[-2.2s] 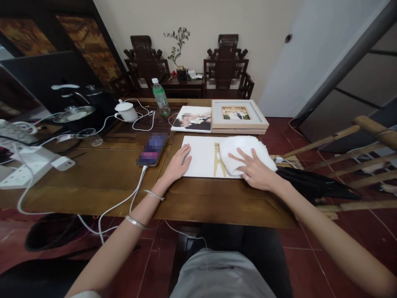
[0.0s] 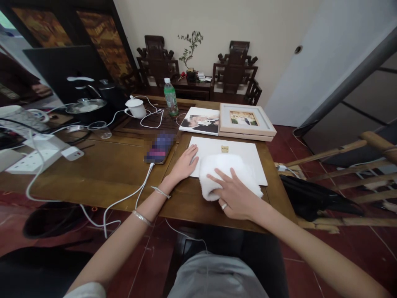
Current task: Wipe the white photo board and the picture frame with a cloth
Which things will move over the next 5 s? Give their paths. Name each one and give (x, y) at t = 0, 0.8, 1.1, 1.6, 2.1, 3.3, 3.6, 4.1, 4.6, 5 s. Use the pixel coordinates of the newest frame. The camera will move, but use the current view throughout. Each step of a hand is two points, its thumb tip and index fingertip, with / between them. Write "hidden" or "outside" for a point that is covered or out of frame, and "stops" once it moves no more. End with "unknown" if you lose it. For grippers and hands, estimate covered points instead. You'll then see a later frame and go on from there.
white cloth: (227, 175) (211, 165) (217, 166) (208, 141) (243, 145) (248, 147) (257, 177) (249, 148) (257, 176) (252, 153)
left hand: (199, 157)/(200, 149) (188, 144)/(193, 139) (198, 151)/(199, 146) (199, 155)/(200, 149) stops
right hand: (221, 199)/(211, 194) (204, 187)/(196, 184) (222, 180)/(213, 182) (199, 139)/(193, 142) (243, 139)/(239, 143) (249, 152)/(238, 154) (266, 187)/(253, 189) (252, 152)/(242, 153) (262, 190)/(248, 191) (244, 160)/(234, 155)

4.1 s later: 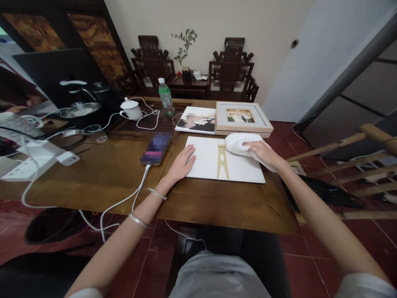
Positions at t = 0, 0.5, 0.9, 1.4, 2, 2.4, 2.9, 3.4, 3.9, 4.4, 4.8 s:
white cloth: (246, 146) (254, 174) (249, 150) (227, 163) (221, 143) (222, 172) (219, 144) (213, 172) (220, 142) (216, 142) (251, 153)
left hand: (196, 156)/(197, 149) (196, 156)/(197, 149) (196, 156)/(197, 149) (195, 156)/(197, 149) (193, 156)/(197, 149) (193, 157)/(197, 148) (194, 153)/(197, 146) (190, 148)/(192, 141) (196, 156)/(198, 149) stops
right hand: (250, 150)/(240, 151) (260, 187)/(246, 189) (241, 158)/(232, 154) (221, 186)/(212, 181) (210, 157)/(204, 152) (214, 196)/(204, 192) (208, 155)/(201, 151) (212, 188)/(203, 194) (215, 145)/(206, 150) (213, 137)/(208, 143) (250, 160)/(240, 162)

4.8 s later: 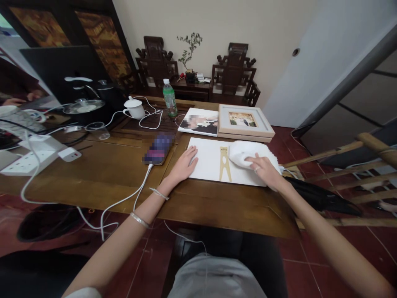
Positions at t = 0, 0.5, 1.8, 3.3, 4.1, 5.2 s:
white cloth: (253, 156) (254, 173) (220, 150) (219, 143) (251, 174) (240, 175)
left hand: (198, 158)/(200, 151) (198, 158)/(199, 150) (197, 156)/(199, 149) (197, 159)/(199, 151) (197, 159)/(199, 151) (194, 160)/(192, 149)
right hand: (252, 163)/(241, 165) (261, 186)/(250, 186) (213, 164)/(204, 161) (215, 137)/(211, 143) (256, 194)/(245, 196) (248, 191)/(240, 195)

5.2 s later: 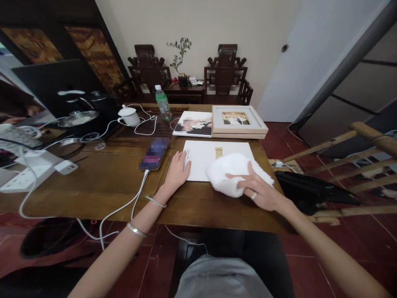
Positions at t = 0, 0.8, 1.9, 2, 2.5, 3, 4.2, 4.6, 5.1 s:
white cloth: (236, 174) (224, 157) (272, 134) (279, 129) (251, 164) (255, 173) stops
white-backed photo board with dark wedding photo: (219, 161) (217, 157) (213, 177) (205, 180) (190, 174) (186, 168) (186, 147) (190, 139) (189, 137)
light wedding portrait board: (194, 124) (194, 124) (194, 124) (194, 124) (194, 124) (193, 121) (191, 116) (190, 115) (191, 118)
left hand: (190, 162)/(187, 152) (171, 142)/(173, 123) (193, 212)/(187, 189) (189, 214)/(180, 190) (182, 206)/(169, 189) (179, 198)/(169, 184) (183, 164)/(179, 161) (188, 152)/(181, 155) (192, 137)/(193, 137)
right hand: (244, 188)/(236, 194) (210, 182)/(203, 174) (276, 119)/(279, 119) (279, 121)/(287, 118) (243, 176)/(246, 180) (205, 133)/(204, 130) (206, 123)/(200, 123) (202, 122)/(198, 121) (204, 132)/(199, 126)

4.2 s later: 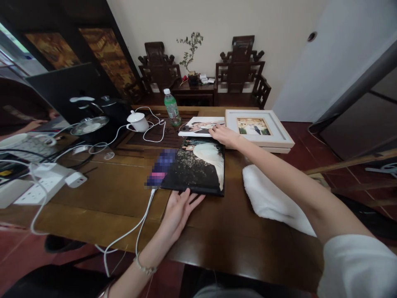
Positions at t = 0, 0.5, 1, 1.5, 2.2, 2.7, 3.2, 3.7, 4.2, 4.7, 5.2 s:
white cloth: (273, 200) (273, 200) (273, 200) (273, 200) (273, 200) (273, 200) (273, 200) (273, 200) (273, 200) (296, 195) (283, 188)
white-backed photo board with dark wedding photo: (196, 166) (201, 153) (199, 147) (203, 146) hidden hidden hidden hidden hidden hidden hidden
wooden picture frame with golden wedding photo: (255, 127) (255, 127) (255, 127) (255, 127) (255, 127) (254, 127) (254, 127) (263, 117) (245, 150) (218, 180) (230, 202)
left hand: (192, 188)/(188, 182) (198, 167)/(190, 171) (202, 148)/(203, 147) (202, 138)/(202, 140) (204, 138)/(204, 149) (235, 134)/(224, 137) (233, 133)/(225, 135) (237, 127)/(232, 132) (203, 163)/(208, 157) (172, 196)/(176, 187) (193, 210)/(190, 204)
right hand: (219, 133)/(212, 132) (214, 133)/(210, 130) (216, 143)/(210, 135) (226, 135)/(223, 135) unknown

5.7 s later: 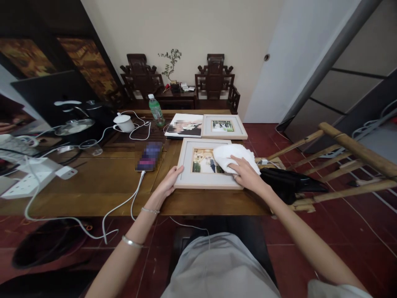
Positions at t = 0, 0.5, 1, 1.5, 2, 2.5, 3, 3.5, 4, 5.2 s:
white cloth: (236, 159) (233, 152) (233, 150) (204, 139) (237, 143) (240, 155) (241, 160) (233, 155) (229, 151) (226, 167)
left hand: (185, 166)/(184, 169) (186, 167)/(191, 154) (188, 161)/(193, 155) (185, 164)/(195, 157) (184, 164)/(194, 156) stops
right hand: (238, 174)/(225, 168) (236, 169)/(222, 161) (236, 164)/(222, 155) (201, 148)/(194, 148) (236, 154)/(226, 152) (240, 167)/(227, 161) (241, 172)/(228, 168) (230, 166)/(218, 160) (224, 163)/(214, 160) (226, 179)/(210, 177)

